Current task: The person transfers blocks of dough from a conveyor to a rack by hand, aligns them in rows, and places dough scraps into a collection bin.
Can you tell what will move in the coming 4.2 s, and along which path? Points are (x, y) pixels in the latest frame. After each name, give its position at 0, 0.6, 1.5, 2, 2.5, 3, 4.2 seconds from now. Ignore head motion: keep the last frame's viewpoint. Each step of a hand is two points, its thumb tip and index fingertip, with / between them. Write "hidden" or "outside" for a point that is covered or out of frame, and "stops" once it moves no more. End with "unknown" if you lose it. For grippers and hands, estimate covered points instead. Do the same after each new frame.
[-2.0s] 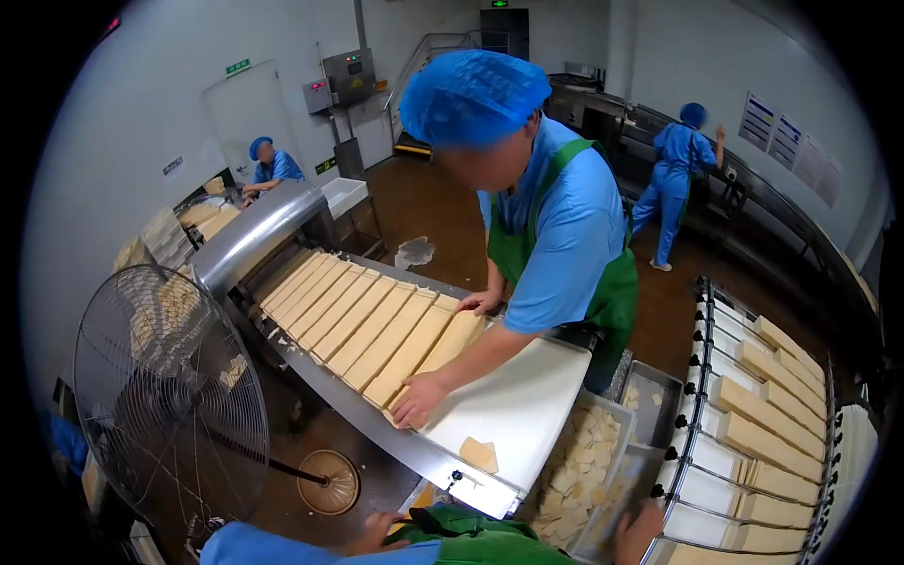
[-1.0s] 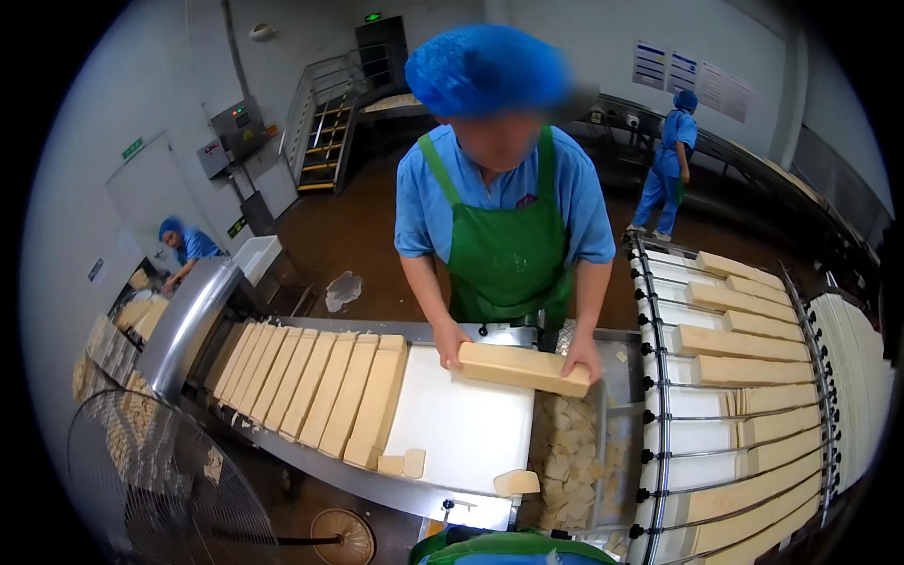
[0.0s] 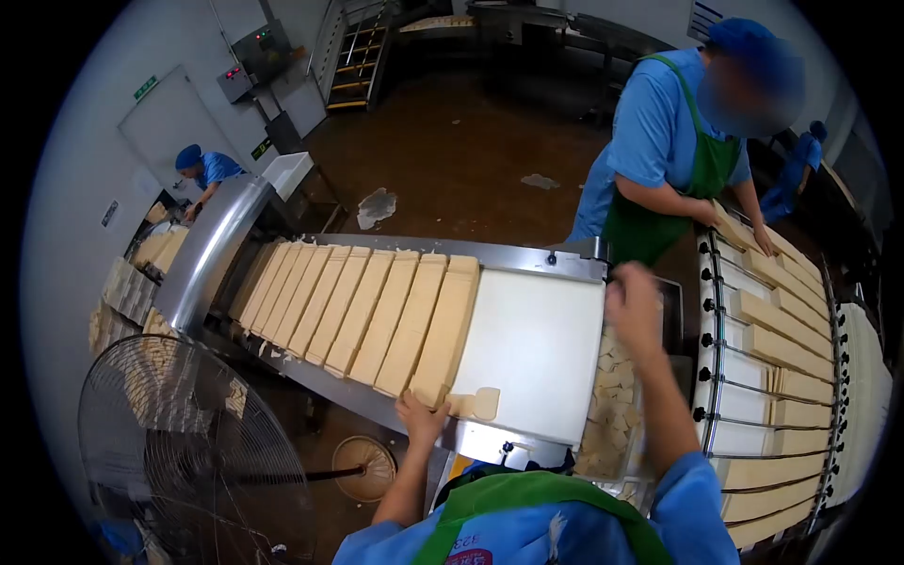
long dough block: (445, 331) (449, 323) (616, 373) (738, 436) (757, 443) (739, 441) (757, 443)
long dough block: (384, 318) (384, 318) (384, 318) (384, 318) (384, 318) (384, 318) (441, 330)
left hand: (445, 406)/(404, 390) (453, 387)/(418, 374) (553, 402)/(550, 367) (699, 451)/(725, 423) (722, 445)/(743, 433) (679, 428)/(692, 402) (440, 394)/(405, 376)
right hand: (609, 292)/(619, 273) (455, 282)/(469, 261) (649, 353)/(681, 361) (768, 432)/(765, 442) (774, 437)/(781, 441) (758, 428)/(775, 429) (460, 317)/(475, 290)

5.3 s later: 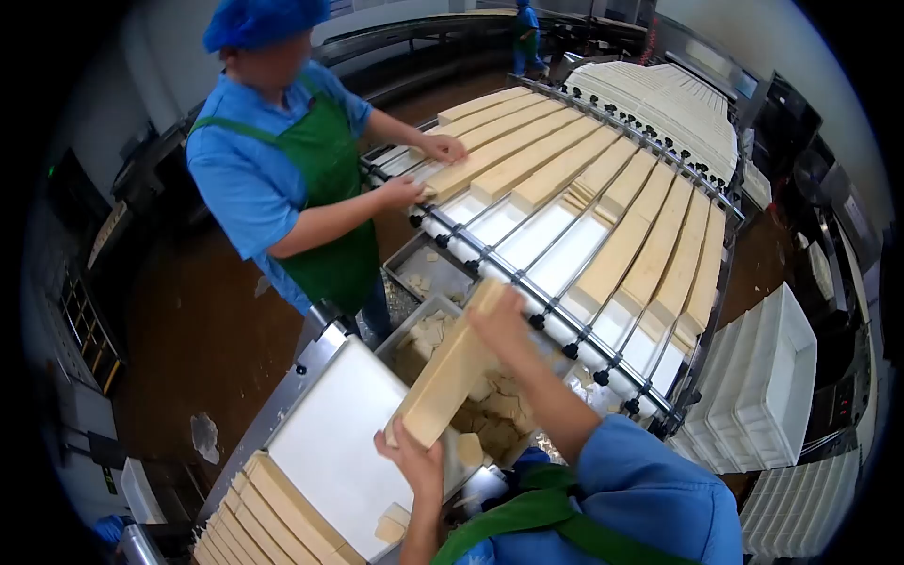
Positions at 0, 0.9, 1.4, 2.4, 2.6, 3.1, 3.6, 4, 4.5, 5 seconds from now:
long dough block: (452, 364) (575, 248) (572, 248) hidden hidden hidden hidden hidden hidden hidden
long dough block: (280, 524) (280, 524) (280, 524) (280, 524) (280, 524) (312, 507) (337, 470) (392, 402) (504, 250) (539, 225)
small dough scrap: hidden (546, 279) (514, 331) hidden hidden hidden hidden hidden hidden hidden
left hand: (433, 441)/(399, 418) (546, 285)/(542, 258) (522, 344)/(494, 320) (342, 557)/outside (336, 549)/outside (349, 551)/outside (371, 535)/(336, 533) (390, 474)/(351, 464) (475, 296)/(462, 267) (506, 272)/(503, 251)
right hand: (470, 310)/(505, 288) (592, 213)/(603, 211) (581, 215)/(597, 195) (421, 534)/(411, 527) (359, 535)/(353, 528) (261, 491)/(247, 462) (291, 442)/(295, 405) (393, 354)/(423, 320) (545, 210)/(559, 214) (566, 195)/(575, 197)

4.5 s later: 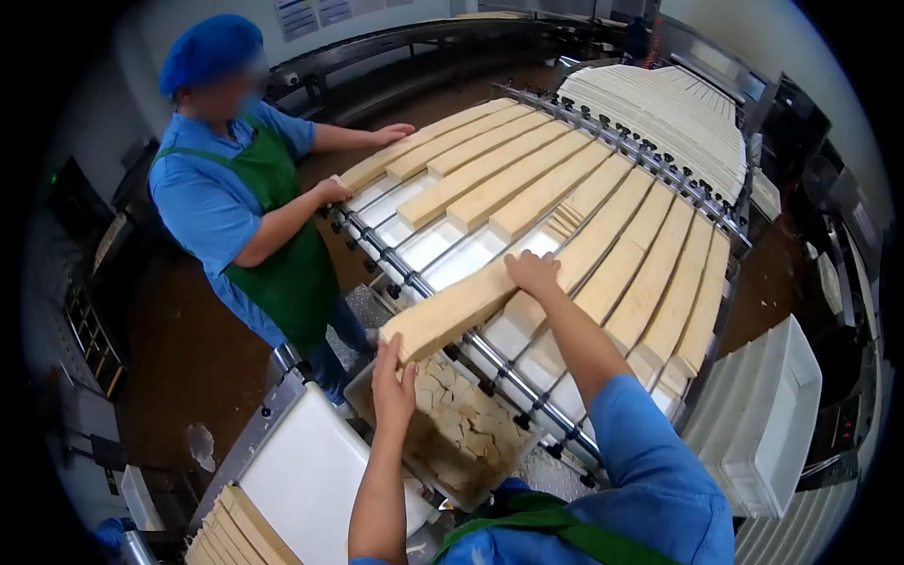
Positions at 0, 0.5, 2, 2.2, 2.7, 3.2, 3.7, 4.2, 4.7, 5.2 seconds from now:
long dough block: (449, 311) (501, 271) (514, 272) (514, 272) hidden hidden hidden hidden hidden hidden
long dough block: (244, 534) (244, 534) (244, 534) (244, 534) (244, 534) (244, 534) (287, 518) (306, 521) (366, 453) (610, 467)
left hand: (411, 366)/(395, 336) (453, 334)/(451, 309) (422, 479)/(401, 477) (434, 496)/(424, 489) outside outside outside outside (350, 531)/(315, 518) (546, 545)/(568, 537)
right hand: (506, 256)/(526, 257) (540, 231)/(553, 230) (468, 389)/(464, 364) (470, 386)/(483, 382) (470, 389)/(479, 375) (337, 512)/(339, 511) (262, 517)/(250, 491) (237, 508)/(234, 482) (336, 439)/(367, 405) (657, 407)/(673, 397)

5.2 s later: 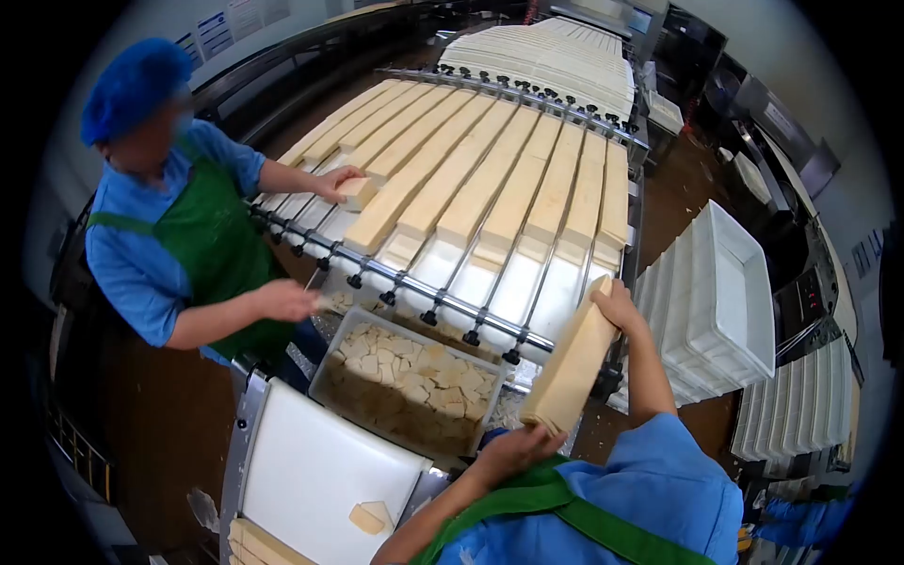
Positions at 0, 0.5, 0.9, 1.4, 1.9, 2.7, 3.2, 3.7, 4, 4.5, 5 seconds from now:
long dough block: (572, 360) (591, 334) (590, 324) (594, 318) (606, 252) hidden hidden hidden hidden (615, 259) (615, 259)
long dough block: outside outside outside outside outside outside (296, 545) (305, 551) (306, 530) (354, 418) (555, 322)
left hand: (540, 447)/(557, 430) (584, 413)/(602, 404) (585, 398)/(600, 381) (592, 370)/(605, 357) (468, 385)/(452, 371) outside outside outside (350, 563)/outside (368, 481)/(327, 478) (547, 407)/(529, 367)
right hand: (593, 291)/(608, 283) (600, 260)/(607, 254) (604, 252)/(605, 248) (597, 282)/(600, 260) (587, 352)/(577, 331) (435, 421)/(454, 417) (307, 537)/(288, 521) (247, 548)/(232, 528) (255, 512)/(243, 480) (350, 371)/(373, 332) (565, 255)/(573, 260)

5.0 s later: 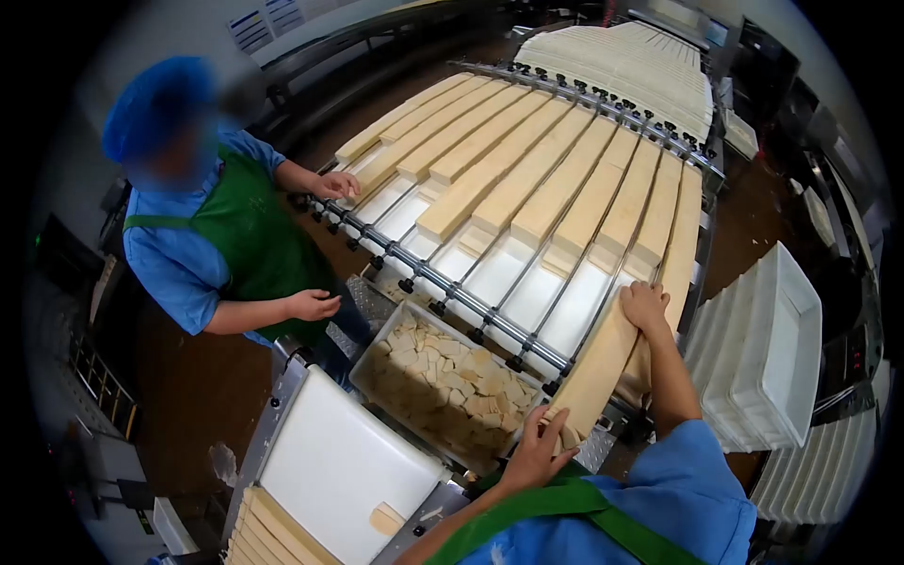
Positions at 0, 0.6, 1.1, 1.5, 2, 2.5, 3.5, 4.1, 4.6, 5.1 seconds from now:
long dough block: (600, 367) (615, 331) (637, 282) stops
long dough block: (274, 537) (274, 537) (274, 537) (274, 537) (274, 537) (274, 537) (300, 534) (328, 463) (487, 377) (568, 321)
small dough scrap: (568, 436) (534, 406) (507, 381) hidden hidden hidden hidden hidden hidden hidden
left hand: (572, 452)/(563, 409) (600, 388)/(599, 349) (507, 395)/(488, 359) (423, 423)/(372, 413) outside outside (348, 564)/outside (361, 523)/(327, 516) (457, 447)/(426, 416) (550, 391)/(538, 359)
right hand: (625, 290)/(633, 295) (628, 280)/(639, 261) (594, 363)/(590, 354) (541, 356)/(534, 330) (519, 378)/(506, 344) (473, 394)/(473, 373) (254, 514)/(241, 491) (304, 433)/(302, 395) (534, 306)/(569, 291) (594, 249)/(605, 250)

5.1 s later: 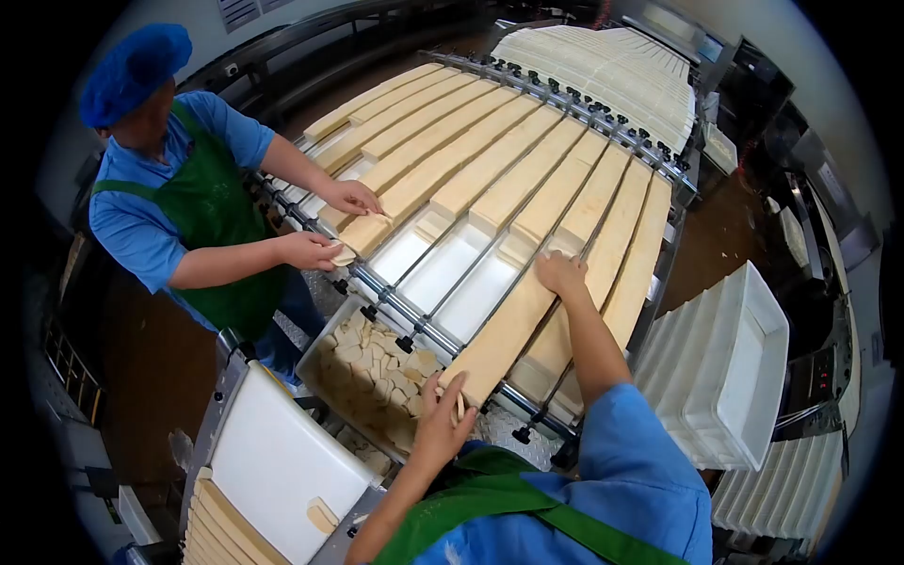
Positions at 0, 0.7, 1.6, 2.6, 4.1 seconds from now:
long dough block: (501, 336) (528, 297) (509, 314) hidden hidden
long dough block: (223, 531) (223, 531) (223, 531) (223, 531) (272, 510)
small dough scrap: (323, 514) (323, 514) (346, 469) hidden hidden
left hand: (475, 412)/(462, 378) (482, 369)/(481, 334) (356, 473)/(328, 470) outside (290, 554)/(269, 561)
right hand: (541, 258)/(554, 259) (496, 313)/(506, 277) (440, 394)/(430, 355) (352, 477)/(332, 462) (212, 492)/(204, 464)

